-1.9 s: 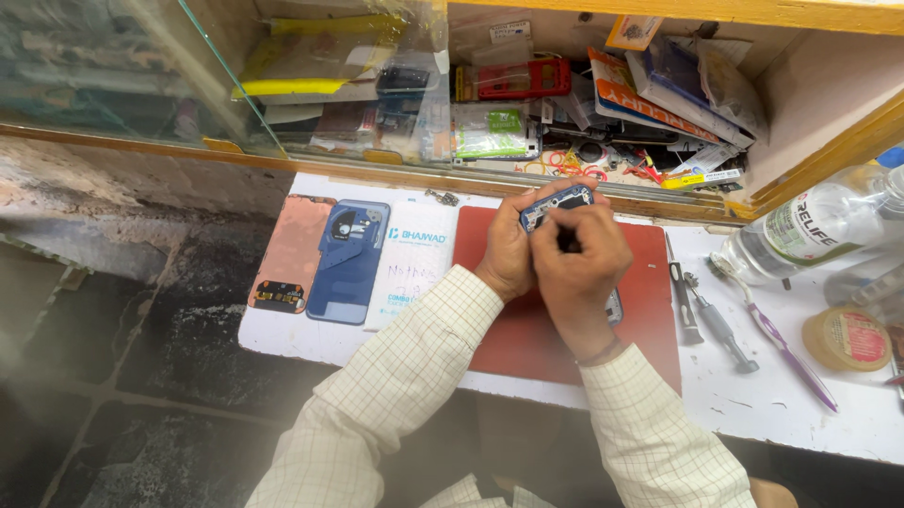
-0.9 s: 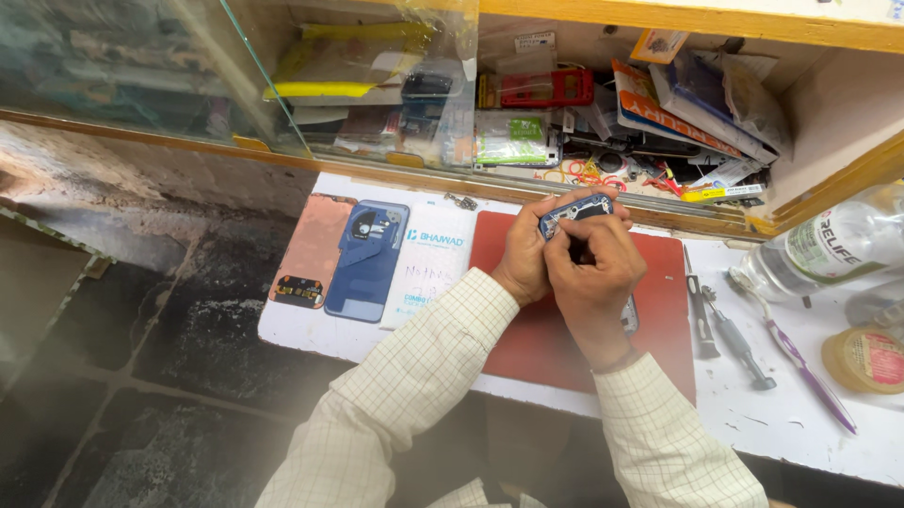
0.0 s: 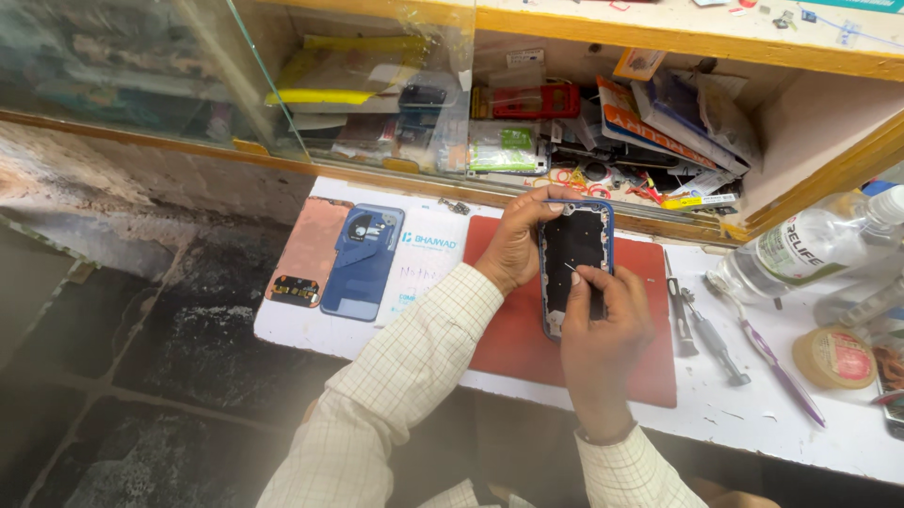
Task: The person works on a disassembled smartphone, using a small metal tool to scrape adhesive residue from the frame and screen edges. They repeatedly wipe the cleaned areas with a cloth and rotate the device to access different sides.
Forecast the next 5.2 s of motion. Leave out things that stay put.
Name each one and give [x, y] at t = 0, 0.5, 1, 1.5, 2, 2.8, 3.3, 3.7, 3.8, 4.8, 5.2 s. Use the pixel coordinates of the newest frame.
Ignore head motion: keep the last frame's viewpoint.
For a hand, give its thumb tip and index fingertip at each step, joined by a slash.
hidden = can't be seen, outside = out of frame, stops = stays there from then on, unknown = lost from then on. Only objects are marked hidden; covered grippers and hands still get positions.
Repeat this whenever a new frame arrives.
small thin metal scraping tool: [571, 267] [565, 268] [566, 267] [584, 255] [568, 223] [535, 224] stops
left hand: [556, 210]/[573, 202] [562, 208]/[573, 203] [552, 205]/[571, 201] [524, 163]/[604, 181] [537, 189]/[593, 190] [541, 195]/[592, 192] stops
right hand: [580, 280]/[585, 269] [574, 282]/[580, 268] [574, 279]/[581, 267] [593, 264]/[593, 254] [574, 237]/[580, 229] [539, 233]/[541, 226] stops

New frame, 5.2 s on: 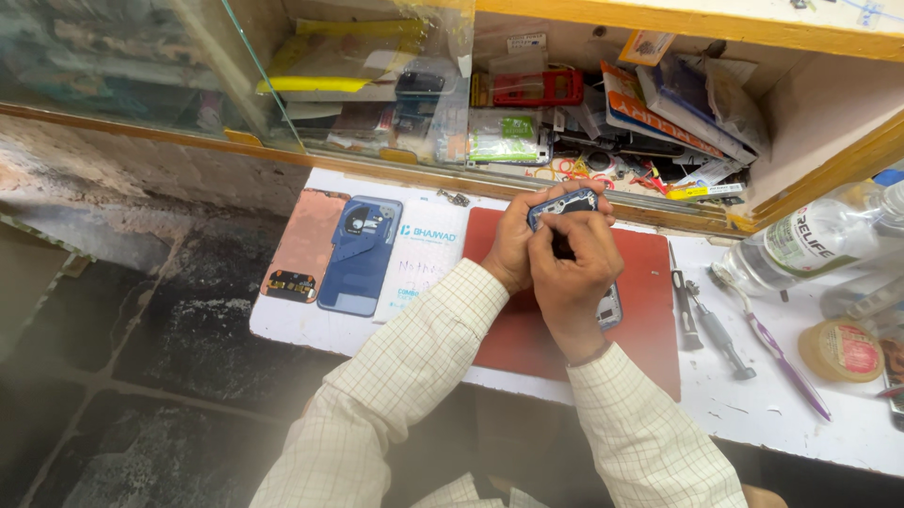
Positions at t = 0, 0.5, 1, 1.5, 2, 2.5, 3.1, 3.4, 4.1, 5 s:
small thin metal scraping tool: [537, 216] [534, 217] [544, 214] [533, 219] [543, 215] [539, 215] [539, 211] [532, 213] [537, 212] [599, 252]
right hand: [544, 225]/[548, 215] [544, 227]/[546, 217] [547, 224]/[548, 215] [541, 227]/[543, 221] [548, 225]/[549, 217] [543, 227]/[545, 220] [542, 227]/[544, 211] [537, 230]/[533, 213] [543, 226]/[542, 214] [610, 259]/[610, 255]

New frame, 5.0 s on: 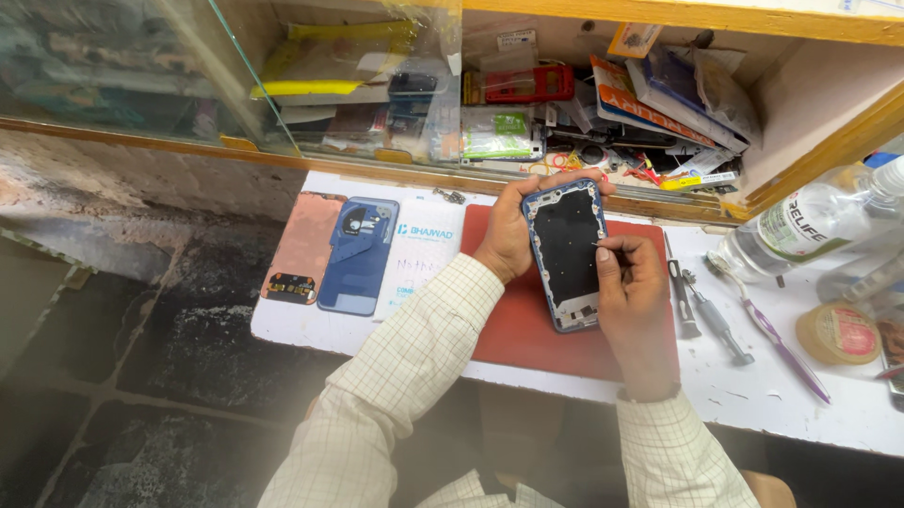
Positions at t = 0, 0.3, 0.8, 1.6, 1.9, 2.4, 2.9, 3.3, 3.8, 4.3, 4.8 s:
blue smartphone frame: [571, 255] [590, 252] [591, 252] [586, 250] [586, 251] [589, 253] [594, 254] [597, 255] [594, 256] [590, 256] [566, 253]
small thin metal scraping tool: [595, 244] [612, 241] [603, 245] [595, 246] [594, 247] [602, 248] [612, 250] [619, 252] [617, 254] [610, 256] [590, 246]
left hand: [534, 177]/[593, 175] [549, 172]/[558, 170] [552, 192]/[550, 185] [551, 188]/[541, 194] [550, 187]/[541, 194] [550, 187]/[544, 189] [543, 189]/[535, 189] [561, 195]/[552, 184] [555, 190]/[568, 184] [560, 191]/[551, 197] [571, 201]/[580, 186]
right hand: [606, 250]/[606, 246] [621, 251]/[621, 246] [617, 258]/[616, 249] [607, 258]/[608, 251] [606, 258]/[609, 250] [611, 260]/[614, 252] [621, 261]/[623, 255] [626, 262]/[630, 256] [625, 261]/[630, 256] [616, 264]/[622, 258] [598, 255]/[602, 247]

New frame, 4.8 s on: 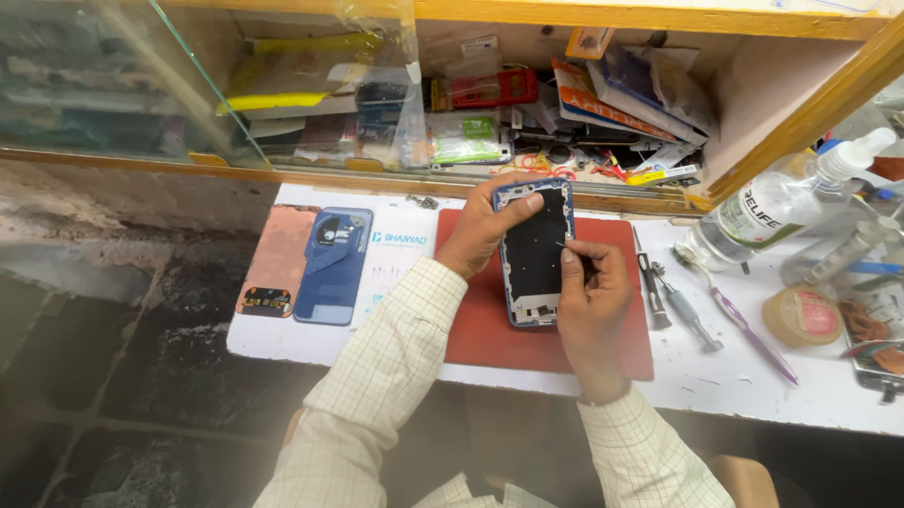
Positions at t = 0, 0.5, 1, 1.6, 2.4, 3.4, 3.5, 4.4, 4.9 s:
small thin metal scraping tool: [561, 244] [556, 239] [506, 251] [522, 251] [552, 192] [540, 195] [541, 194] [554, 205] [587, 276]
left hand: [539, 201]/[548, 187] [495, 167]/[553, 176] [457, 161]/[553, 178] [458, 162]/[556, 179] [473, 165]/[551, 179] [498, 193]/[547, 177] stops
right hand: [569, 253]/[573, 245] [563, 245]/[562, 240] [516, 257]/[517, 246] [531, 255]/[534, 247] [553, 200]/[555, 192] [544, 202]/[546, 195] [548, 201]/[549, 194] [563, 207]/[565, 204] [600, 279]/[601, 279]

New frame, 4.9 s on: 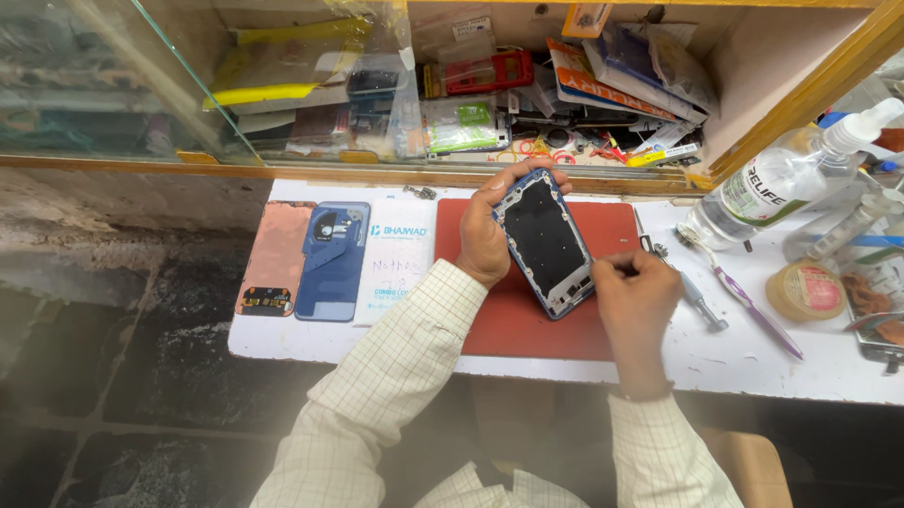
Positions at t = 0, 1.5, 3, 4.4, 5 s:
blue smartphone frame: [545, 244] [550, 271] stops
small thin metal scraping tool: [590, 260] [532, 259] [491, 257] [625, 236] [490, 256]
left hand: [499, 181]/[546, 163] [497, 264]/[502, 241] stops
right hand: [603, 262]/[605, 262] [537, 266]/[541, 258] [497, 262]/[497, 252] [633, 245]/[635, 240] [495, 264]/[499, 258]

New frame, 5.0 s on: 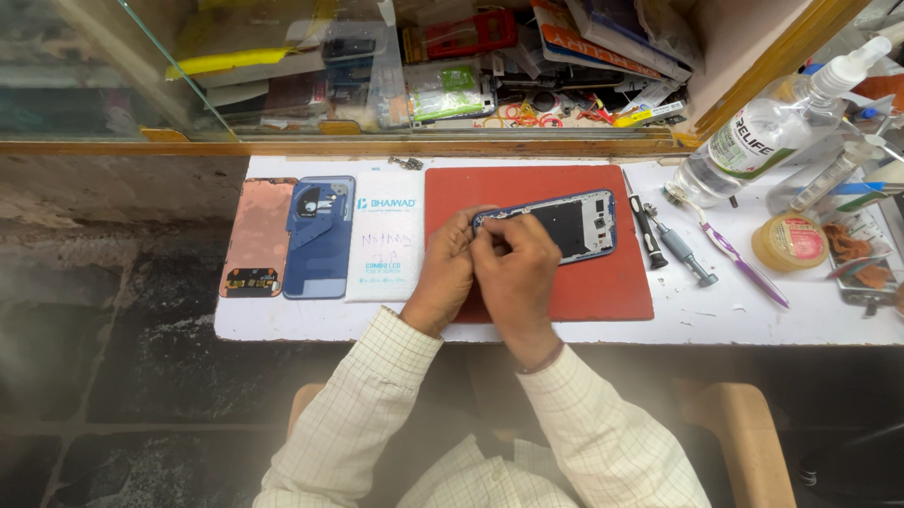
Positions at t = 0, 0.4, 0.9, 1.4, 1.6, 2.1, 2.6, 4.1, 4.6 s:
blue smartphone frame: [545, 233] [543, 234] [545, 236] [528, 214] [540, 197] [556, 201] [532, 206] stops
small thin metal scraping tool: [480, 223] [555, 210] [618, 213] [628, 216] [620, 207] [597, 184] [572, 158] [548, 142] [555, 146]
left hand: [489, 237]/[496, 210] [490, 241]/[498, 210] [490, 244]/[498, 212] [473, 229]/[472, 198] [481, 238]/[471, 207] [492, 196]/[493, 182] [482, 102]/[559, 126] [491, 127]/[551, 128] [491, 128]/[549, 132]
right hand: [486, 230]/[490, 224] [563, 209]/[567, 205] [631, 215]/[630, 213] [630, 222]/[635, 217] [601, 214]/[601, 208] [586, 171]/[590, 162] [580, 158]/[585, 154] [546, 153]/[550, 148] [559, 152]/[560, 147]

